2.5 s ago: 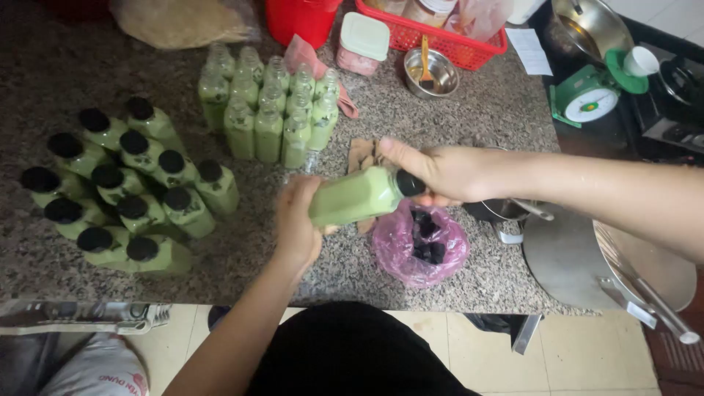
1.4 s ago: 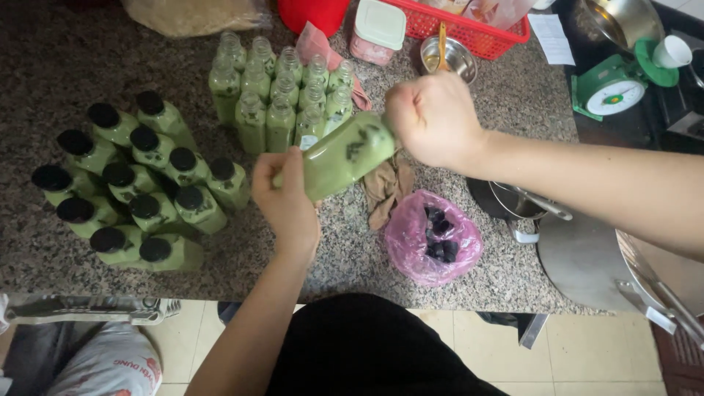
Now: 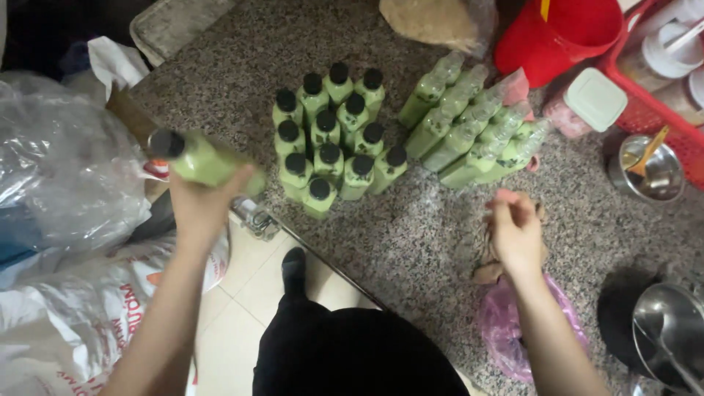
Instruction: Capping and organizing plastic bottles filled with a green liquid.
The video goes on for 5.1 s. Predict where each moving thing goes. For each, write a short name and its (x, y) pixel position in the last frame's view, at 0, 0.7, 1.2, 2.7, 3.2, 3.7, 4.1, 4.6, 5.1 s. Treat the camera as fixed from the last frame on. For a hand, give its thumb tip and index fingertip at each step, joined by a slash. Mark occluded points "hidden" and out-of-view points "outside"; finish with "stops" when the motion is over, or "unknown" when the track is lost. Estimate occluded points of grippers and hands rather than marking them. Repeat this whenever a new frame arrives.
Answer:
plastic bottle of green drink: (209, 162) (279, 123) stops
tan cloth: (489, 255) (489, 255) (562, 249) outside (512, 264) (512, 250) (480, 272) (511, 234) (535, 205)
pink plastic bag of black caps: (528, 328) (528, 328) (598, 383) (594, 361) stops
black bottle cap: (166, 143) (250, 109) hidden hidden hidden hidden hidden hidden hidden
left hand: (248, 171)/(208, 147) (230, 169)/(199, 151) (511, 262)/(522, 248) unknown
right hand: (496, 203)/(494, 196) (491, 268)/(514, 266) (549, 318)/(579, 321) outside (512, 358)/(495, 346) (493, 255)/(519, 242) (451, 286)/(476, 268) (505, 234)/(525, 221) (539, 199)/(566, 200)

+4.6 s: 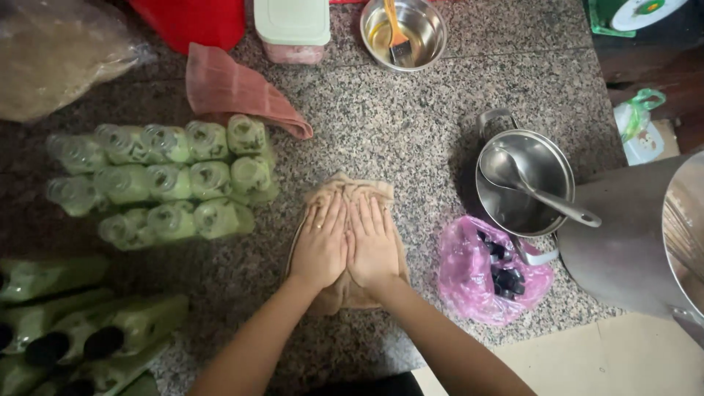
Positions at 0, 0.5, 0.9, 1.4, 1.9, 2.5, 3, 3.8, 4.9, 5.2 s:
plastic bottle of green drink: (223, 219) (223, 219) (223, 219) (223, 219) (219, 218) (293, 319) (323, 327) (322, 320) (322, 334) (306, 338)
tan cloth: (348, 242) (350, 172) (360, 180) (371, 229) (374, 276) stops
black bottle cap: hidden hidden hidden hidden hidden hidden (507, 249) (320, 366) hidden hidden
left hand: (344, 234)/(342, 203) (343, 159)/(327, 132) (350, 177)/(341, 145) (306, 269)/(292, 247) (248, 225)/(196, 237) (318, 324)/(273, 307) (354, 336)/(324, 305) (346, 333)/(320, 297) (342, 352)/(325, 308) (341, 347)/(311, 315)
right hand: (348, 233)/(354, 200) (351, 158)/(376, 133) (358, 176)/(363, 150) (392, 230)/(397, 224) (457, 302)/(456, 302) (511, 269)/(512, 261) (497, 257)/(512, 244) (332, 386)/(313, 352) (314, 386)/(315, 347) (281, 377)/(303, 351)

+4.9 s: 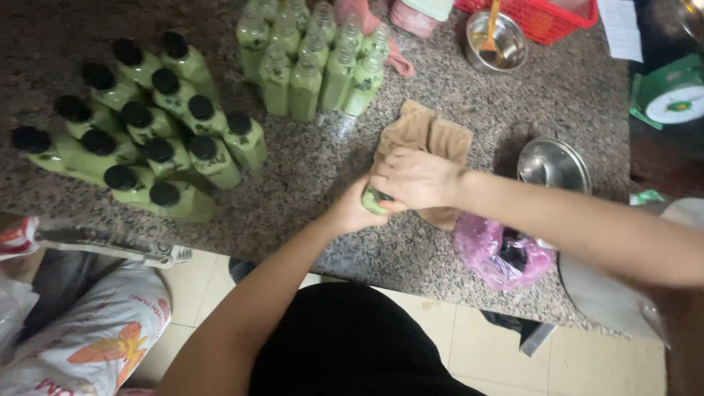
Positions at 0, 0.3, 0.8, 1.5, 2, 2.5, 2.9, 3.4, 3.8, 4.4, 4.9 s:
plastic bottle of green drink: (376, 199) (364, 196) (369, 174) (389, 164) (414, 183) (399, 178) (391, 166) (384, 187) (397, 198) (389, 164) (393, 192)
black bottle cap: hidden hidden (429, 136) hidden hidden hidden (443, 101) (457, 159) (456, 137) (454, 105) (454, 112)
left hand: (387, 216)/(386, 182) (388, 211)/(377, 179) (320, 168)/(359, 173) (319, 159)/(331, 156) (360, 166)/(386, 184) (347, 191)/(346, 172) (352, 161)/(383, 187) (342, 171)/(367, 187) (362, 176)/(386, 203) (336, 161)/(366, 169) (348, 169)/(363, 186)
right hand: (379, 203)/(387, 181) (361, 186)/(379, 179) (413, 124)/(429, 133) (473, 101)/(480, 141) (489, 112)/(502, 122) (478, 98)/(495, 139) (441, 120)/(462, 83) (440, 153)/(467, 137) (453, 175)/(477, 162) (425, 115)/(455, 130) (453, 167)/(461, 159)

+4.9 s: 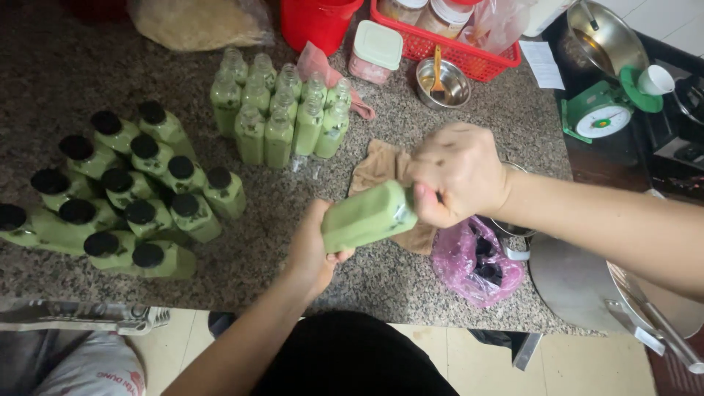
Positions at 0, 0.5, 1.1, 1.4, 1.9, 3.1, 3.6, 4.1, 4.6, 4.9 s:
plastic bottle of green drink: (368, 217) (362, 182) (225, 293) (45, 329) (72, 242) stops
plastic bottle of green drink: (278, 139) (278, 139) (278, 139) (278, 139) (278, 139) (278, 139) (278, 139) (274, 134) (354, 204) (368, 202)
tan cloth: (387, 178) (387, 178) (387, 178) (387, 178) (378, 188) (355, 235) (399, 191) stops
black bottle cap: (410, 145) (411, 149) (206, 294) (23, 324) (49, 234) stops
left hand: (325, 204)/(341, 218) (312, 187)/(321, 186) (256, 308)/(230, 278) (98, 327)/(51, 315) (101, 278)/(27, 264) (338, 263)/(331, 229) (319, 163)/(290, 136) (300, 129)/(279, 120) (383, 203)/(369, 185) (395, 214)/(382, 177)
right hand: (414, 188)/(420, 181) (405, 129)/(416, 167) (310, 197)/(330, 204) (320, 244)/(338, 241) (345, 226)/(351, 217) (360, 262)/(356, 231) (409, 193)/(433, 174) (500, 226)/(498, 226) (495, 251)/(492, 251) (480, 246)/(488, 253)

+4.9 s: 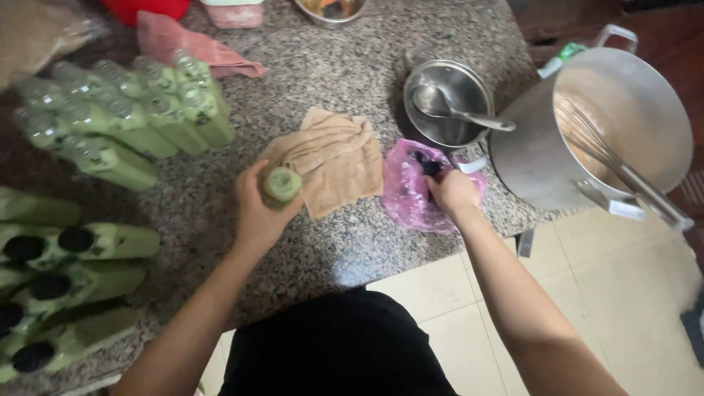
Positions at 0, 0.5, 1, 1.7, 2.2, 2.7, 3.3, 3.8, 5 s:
plastic bottle of green drink: (280, 186) (290, 184) (296, 183) (293, 187) (292, 189) (292, 193) (279, 190) (290, 225) (247, 201)
black bottle cap: hidden (437, 174) (366, 170) (264, 191) hidden hidden (274, 137) hidden hidden
left hand: (300, 199)/(267, 164) (308, 193)/(289, 168) (309, 198)/(291, 170) (304, 197)/(283, 168) (300, 200)/(277, 167) (302, 205)/(272, 167) (219, 197)/(247, 192) (247, 222)/(270, 222) (185, 222)/(200, 223)
right hand: (426, 181)/(438, 183) (438, 173)/(447, 175) (363, 169)/(363, 157) (287, 203)/(260, 174) (291, 194)/(251, 185) (270, 199)/(280, 174) (256, 131)/(278, 128) (267, 172)/(291, 157) (234, 141)/(264, 157)

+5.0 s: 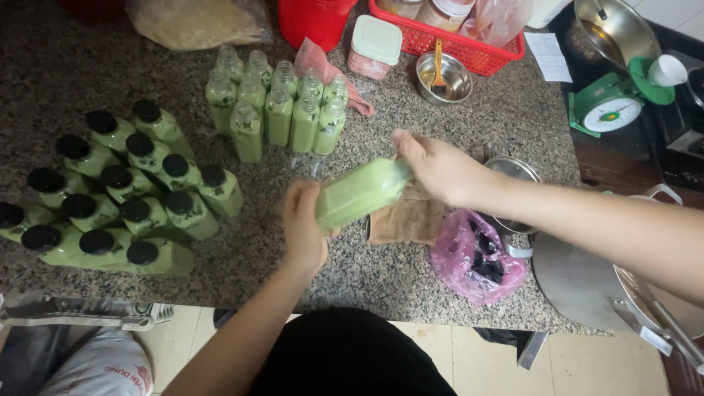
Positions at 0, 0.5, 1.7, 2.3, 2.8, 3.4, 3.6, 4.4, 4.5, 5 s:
plastic bottle of green drink: (362, 192) (358, 211) (359, 186) (373, 203) (119, 275) (32, 249) (34, 242) (34, 242) (34, 242) hidden
plastic bottle of green drink: (246, 133) (246, 133) (246, 133) (246, 133) (246, 133) (246, 133) (246, 133) (246, 133) (268, 116) (269, 137)
tan cloth: (404, 215) (404, 215) (404, 215) (404, 215) (404, 215) (404, 215) (394, 193) (402, 178) (405, 174) (413, 187)
black bottle cap: hidden hidden hidden (393, 158) (8, 285) outside outside outside outside hidden
left hand: (316, 188)/(323, 195) (322, 203)/(334, 209) (313, 182)/(317, 185) (370, 240)/(343, 173) (131, 294)/(79, 278) (56, 254)/outside (55, 267)/outside (306, 155)/(273, 129) (304, 138)/(249, 121) (294, 144)/(260, 128)
right hand: (401, 140)/(403, 162) (395, 176)/(409, 165) (417, 138)/(423, 174) (372, 156)/(394, 179) (325, 220)/(344, 219) (338, 219)/(345, 219) (361, 184)/(377, 167) (410, 195)/(413, 176) (408, 204)/(422, 166) (519, 251)/(520, 244)

